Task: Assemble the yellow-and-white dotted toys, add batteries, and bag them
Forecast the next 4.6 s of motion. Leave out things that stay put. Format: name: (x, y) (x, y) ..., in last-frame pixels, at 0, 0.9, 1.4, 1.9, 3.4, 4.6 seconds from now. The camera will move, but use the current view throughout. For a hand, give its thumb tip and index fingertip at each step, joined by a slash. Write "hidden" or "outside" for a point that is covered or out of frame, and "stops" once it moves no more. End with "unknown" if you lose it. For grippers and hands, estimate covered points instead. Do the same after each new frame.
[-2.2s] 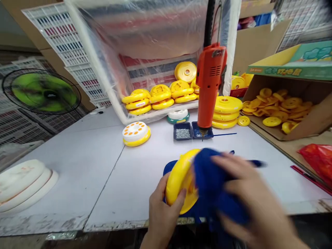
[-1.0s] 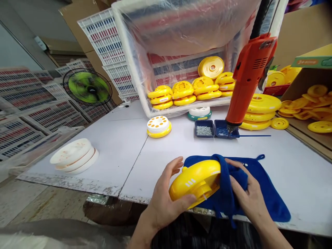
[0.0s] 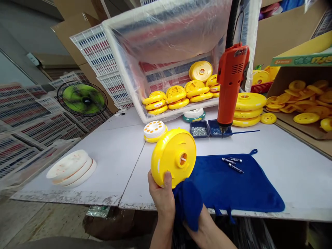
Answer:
yellow round toy base: (174, 159) (213, 181) (194, 184) (193, 175) stops
blue wiping cloth: (188, 202) (280, 167) stops
black AA battery: (235, 160) hidden hidden (235, 154) (203, 177) (200, 177)
black AA battery: (228, 160) (228, 160) (228, 160) (228, 160) (228, 160) (215, 164)
left hand: (167, 169)/(160, 166) (203, 196)/(215, 196) (174, 170)/(178, 166) (180, 169)/(180, 168) stops
right hand: (184, 179)/(172, 182) (239, 165)/(226, 158) (231, 163)/(227, 149) (232, 156)/(232, 152) (208, 176)/(204, 175) (217, 165)/(219, 165)

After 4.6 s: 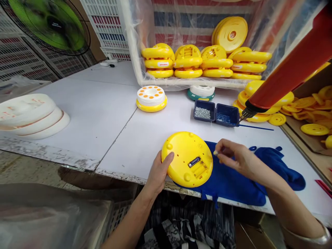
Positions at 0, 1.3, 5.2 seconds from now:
black AA battery: (216, 153) (195, 162) hidden
right hand: (217, 154)/(218, 155) (197, 169)/(197, 174) unknown

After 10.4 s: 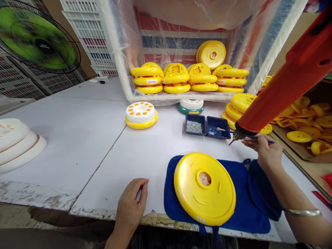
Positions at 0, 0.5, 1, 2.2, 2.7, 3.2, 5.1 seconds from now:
thin blue paintbrush: (246, 136) (290, 190) (285, 207) (238, 182) (261, 208) (267, 227) hidden
white toy top with orange dots: (10, 132) (10, 132) (10, 132) (10, 132) (10, 132) (10, 132) outside
left hand: (145, 184)/(148, 182) (148, 185)/(150, 182) (148, 185)/(150, 182) (147, 186)/(150, 184) (148, 186)/(151, 184) (148, 186)/(151, 184) (2, 155)/outside
right hand: (255, 135)/(250, 136) (309, 191)/(308, 194) (295, 203)/(294, 205) (254, 182)/(249, 183) (287, 209)/(280, 210) (288, 222)/(281, 225) unknown

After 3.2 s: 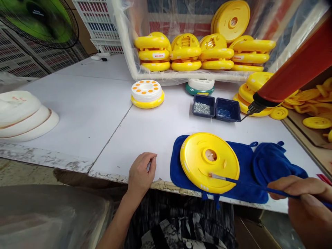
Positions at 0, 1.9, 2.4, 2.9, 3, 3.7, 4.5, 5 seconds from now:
thin blue paintbrush: (270, 190) hidden hidden hidden (252, 170) (249, 193) (263, 127) (266, 110)
white toy top with orange dots: (17, 106) outside (49, 89) (146, 149) (149, 151) (156, 160) (157, 156) (162, 111)
left hand: (153, 158)/(157, 157) (16, 124)/(10, 124) (52, 119)/(34, 115) (117, 195)/(98, 194) (120, 195)/(101, 200) (117, 193)/(107, 209) (123, 193)/(113, 200) (135, 116)/(119, 122)

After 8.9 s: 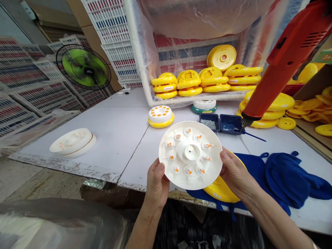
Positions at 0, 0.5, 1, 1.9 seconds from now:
white toy top with orange dots: (190, 155) (194, 166) (190, 171) (226, 161)
left hand: (164, 162)/(170, 151) (162, 157)/(173, 155) (157, 165)/(169, 156) (217, 181)/(232, 173)
right hand: (218, 150)/(208, 146) (220, 160)/(209, 150) (221, 163)/(201, 155) (270, 169)/(262, 164)

